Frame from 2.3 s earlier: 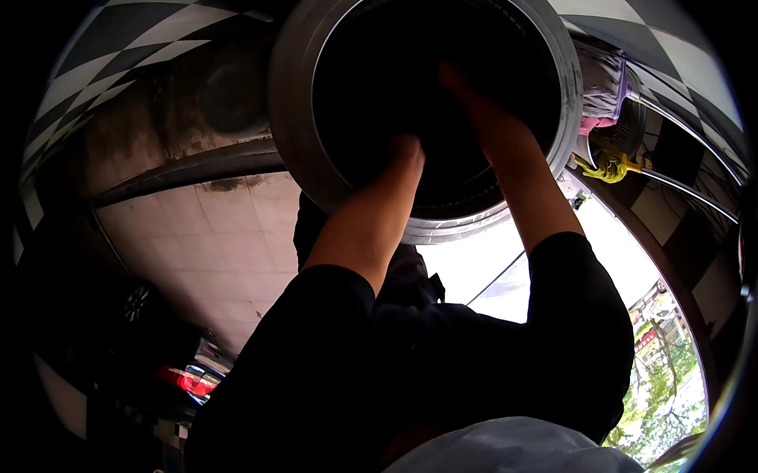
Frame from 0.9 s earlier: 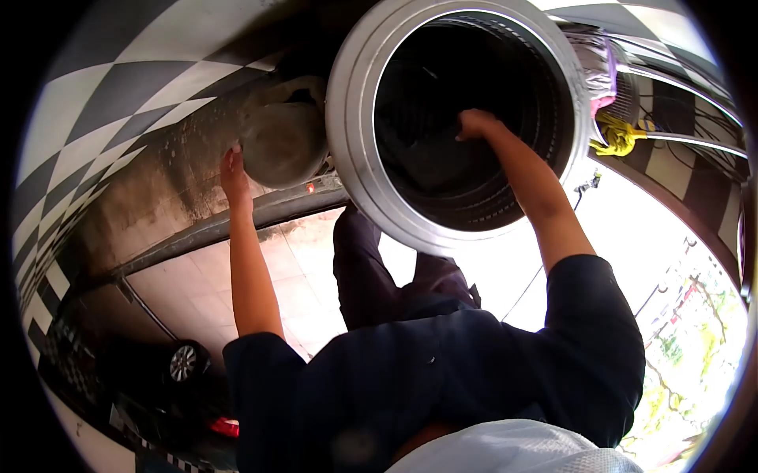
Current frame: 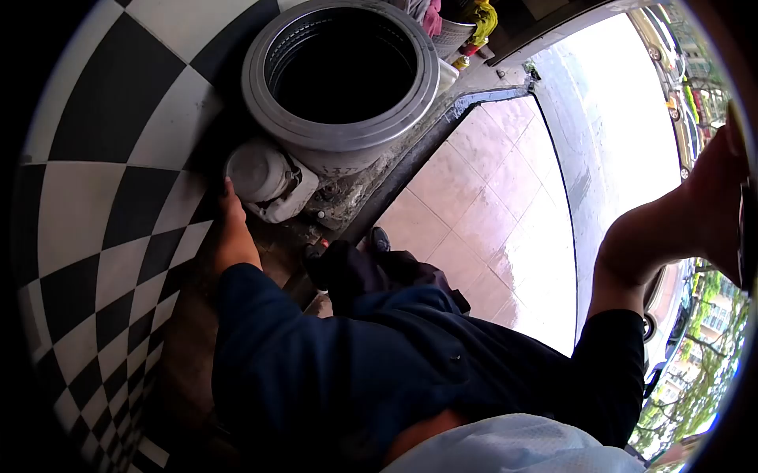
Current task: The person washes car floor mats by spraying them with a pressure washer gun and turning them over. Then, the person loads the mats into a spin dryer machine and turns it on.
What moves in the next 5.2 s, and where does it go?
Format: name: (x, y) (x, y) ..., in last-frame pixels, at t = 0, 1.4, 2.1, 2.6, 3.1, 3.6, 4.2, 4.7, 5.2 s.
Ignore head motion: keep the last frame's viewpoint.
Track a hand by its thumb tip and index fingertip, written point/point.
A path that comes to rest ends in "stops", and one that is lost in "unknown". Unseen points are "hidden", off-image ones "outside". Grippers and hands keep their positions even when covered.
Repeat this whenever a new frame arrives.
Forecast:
left hand: (227, 176)/(227, 184) (219, 179)/(229, 191) (216, 186)/(226, 197) (216, 184)/(224, 196) (219, 184)/(225, 197) (222, 188)/(226, 199) (241, 204)/(236, 198) unknown
right hand: (723, 143)/(707, 88) (457, 263)/(464, 266) unknown

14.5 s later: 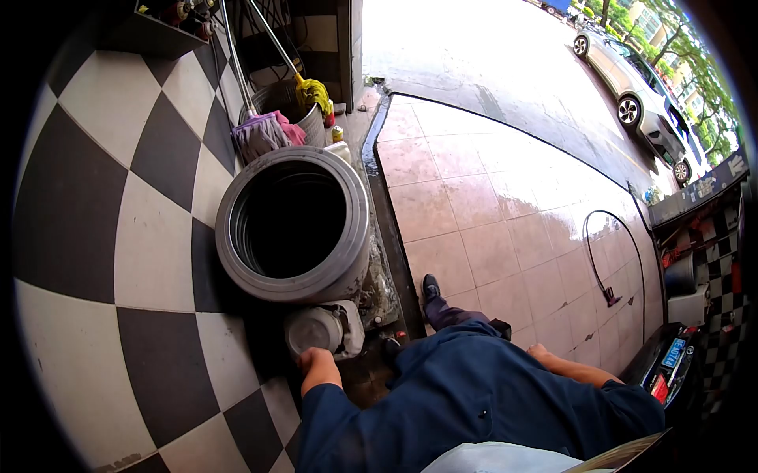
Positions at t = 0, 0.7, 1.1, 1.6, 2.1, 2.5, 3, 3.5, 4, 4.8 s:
left hand: (302, 365)/(309, 367) (301, 368)/(309, 370) (300, 368)/(308, 370) (300, 368)/(307, 370) (299, 367)/(309, 370) (300, 368)/(308, 373) (300, 366)/(306, 370) (412, 350)/(413, 357) (525, 217)/(522, 221) (635, 229)/(632, 229)

